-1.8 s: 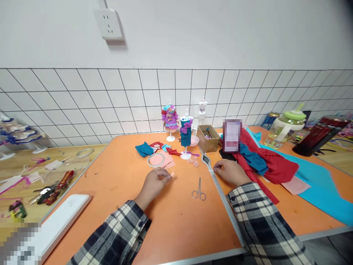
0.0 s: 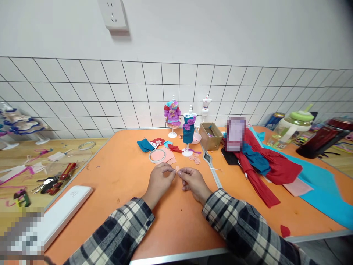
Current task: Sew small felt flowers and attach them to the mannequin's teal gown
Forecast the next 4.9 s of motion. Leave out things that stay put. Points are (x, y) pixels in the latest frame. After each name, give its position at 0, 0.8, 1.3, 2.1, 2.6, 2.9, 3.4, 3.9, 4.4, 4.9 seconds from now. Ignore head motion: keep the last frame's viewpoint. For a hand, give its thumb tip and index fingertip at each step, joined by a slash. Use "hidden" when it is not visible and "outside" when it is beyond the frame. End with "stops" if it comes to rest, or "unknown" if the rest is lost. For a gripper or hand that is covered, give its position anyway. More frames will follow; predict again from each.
small pink felt flower piece: (177, 169) (178, 171) (177, 168) (184, 189) (182, 188) (179, 181) (178, 170) (179, 177) (180, 181) (181, 176)
left hand: (174, 171)/(175, 174) (176, 172)/(177, 175) (173, 169)/(176, 170) (181, 187)/(184, 191) (181, 187)/(181, 190) (176, 181)/(179, 184) (178, 172)/(178, 175) (180, 178)/(181, 182) (183, 181)/(181, 181) (179, 176)/(180, 179)
right hand: (177, 172)/(178, 174) (177, 171)/(179, 174) (179, 171)/(179, 171) (182, 187)/(181, 188) (182, 184)/(182, 186) (180, 181)/(183, 183) (185, 170)/(183, 161) (181, 178)/(179, 176) (185, 180)/(183, 180) (181, 183)/(177, 173)

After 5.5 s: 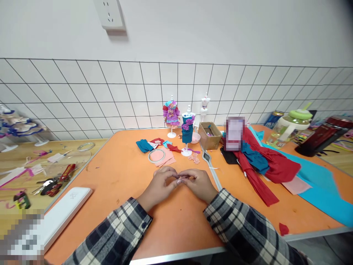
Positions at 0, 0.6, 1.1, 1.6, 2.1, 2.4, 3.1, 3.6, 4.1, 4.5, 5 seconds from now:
small metal scissors: hidden (198, 191) (181, 170) (182, 173) (183, 169) (179, 164) (178, 177) (179, 178) (178, 179) (177, 182) (178, 184)
small pink felt flower piece: (180, 179) (174, 176) (170, 168) (173, 171) (171, 170) (169, 167) (175, 169) (175, 171) (174, 172) stops
left hand: (180, 180)/(180, 179) (174, 174)/(174, 178) (168, 164)/(172, 169) (173, 169)/(173, 171) (171, 171)/(170, 172) (170, 169)/(169, 170) (177, 171)/(175, 174) (176, 173)/(175, 176) (174, 173)/(174, 176) (173, 174)/(173, 177) (174, 175)/(173, 179)
right hand: (182, 179)/(178, 177) (196, 180)/(198, 176) (191, 177)/(186, 175) (192, 174)/(189, 174) (189, 174)/(186, 171) (181, 173)/(178, 169) (175, 188)/(178, 183) (176, 189)/(180, 186) (176, 192)/(178, 187) (175, 192)/(179, 190) (174, 191)/(177, 192)

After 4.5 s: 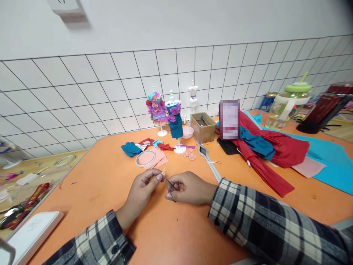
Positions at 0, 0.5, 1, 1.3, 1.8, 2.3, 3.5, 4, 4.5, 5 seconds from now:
small metal scissors: (169, 185) (170, 188) (169, 185) (170, 186) (171, 188) (175, 175) (182, 181) stops
small pink felt flower piece: (163, 174) (164, 176) (162, 177) (162, 177) (164, 180) (162, 174) (170, 171) (166, 174) (169, 183) (170, 182)
left hand: (163, 176)/(163, 180) (164, 178)/(164, 182) (162, 179)/(164, 183) (162, 180)/(163, 183) (165, 181)/(166, 186) (162, 175)/(164, 179) (169, 181)/(169, 174) (166, 177)/(168, 175) (170, 184)/(170, 182) (172, 184)/(174, 183)
right hand: (166, 198)/(173, 195) (165, 198)/(170, 198) (165, 198)/(169, 198) (166, 198)/(170, 198) (167, 198)/(170, 198) (175, 186)/(175, 175) (174, 170)/(174, 171) (167, 176)/(166, 177) (169, 186)/(165, 177) (173, 182)/(170, 181)

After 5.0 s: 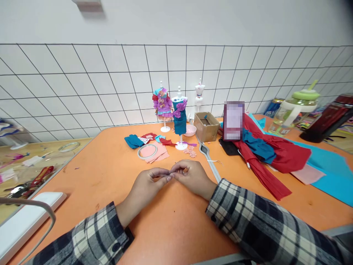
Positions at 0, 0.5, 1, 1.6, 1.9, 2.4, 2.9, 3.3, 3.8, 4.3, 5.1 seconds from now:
small metal scissors: (181, 172) (180, 169) (178, 169) (180, 166) (179, 180) (175, 180) (175, 173) (175, 176) (176, 178) stops
small pink felt flower piece: (170, 175) (167, 170) (163, 166) (163, 165) (163, 164) (162, 164) (166, 168) (166, 168) (167, 172) (167, 174) (169, 180)
left hand: (172, 177)/(174, 176) (170, 171)/(170, 173) (167, 167)/(165, 170) (166, 167)/(164, 169) (166, 166)/(164, 169) (165, 166)/(163, 167) (167, 169)/(165, 169) (168, 172)/(168, 172) (170, 177)/(169, 176) (169, 179)/(169, 179) (170, 180)/(170, 182)
right hand: (173, 175)/(170, 174) (185, 174)/(185, 174) (189, 178)/(186, 179) (184, 172)/(181, 169) (183, 180)/(178, 177) (186, 184)/(181, 184) (173, 187)/(174, 179) (172, 193)/(176, 184) (174, 192)/(176, 188) (175, 192)/(173, 189) (178, 190)/(174, 185)

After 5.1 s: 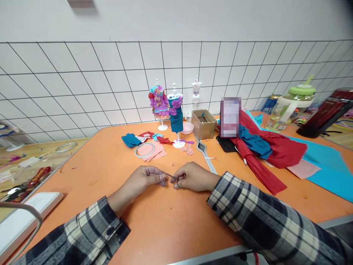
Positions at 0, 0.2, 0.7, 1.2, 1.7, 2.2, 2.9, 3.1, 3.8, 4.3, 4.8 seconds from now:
small metal scissors: (172, 177) (176, 171) (200, 165) stops
small pink felt flower piece: (165, 177) (162, 167) (153, 159) (154, 159) (159, 164) (161, 164) (159, 163) (167, 167) (169, 173) (169, 172) (170, 177)
left hand: (166, 178)/(167, 180) (163, 168)/(165, 167) (155, 160)/(154, 158) (154, 160)/(154, 160) (160, 163)/(160, 162) (163, 164)/(163, 165) (160, 163)/(161, 166) (167, 167)/(166, 172) (171, 173)/(171, 182) (167, 171)/(167, 173) (170, 176)/(171, 177)
right hand: (175, 188)/(172, 182) (179, 181)/(180, 174) (183, 167)/(178, 165) (165, 181)/(165, 183) (199, 128)/(195, 126) (209, 125)/(204, 120) (186, 165)/(186, 162) (167, 173)/(167, 171) (171, 174)/(171, 175) stops

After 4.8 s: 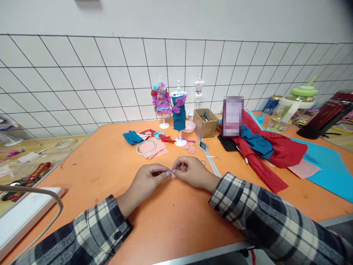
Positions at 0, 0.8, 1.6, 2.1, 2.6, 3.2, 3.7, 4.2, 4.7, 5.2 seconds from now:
small pink felt flower piece: (173, 174) (173, 175) (173, 175) (174, 181) (174, 180) (173, 171) (173, 172) (171, 167) (171, 171) (171, 170)
left hand: (173, 174)/(173, 175) (172, 173)/(172, 177) (170, 176)/(170, 179) (169, 179)/(170, 173) (174, 180)/(174, 181) (173, 174)/(172, 169) (171, 172)/(171, 173) (170, 168)/(168, 169) stops
right hand: (175, 173)/(173, 173) (174, 173)/(174, 174) (173, 176)/(175, 178) (178, 179)/(177, 181) (176, 176)/(175, 178) (173, 172)/(173, 173) (174, 171)/(173, 174) (171, 169)/(174, 171) (172, 172)/(175, 173) (170, 171)/(171, 171)

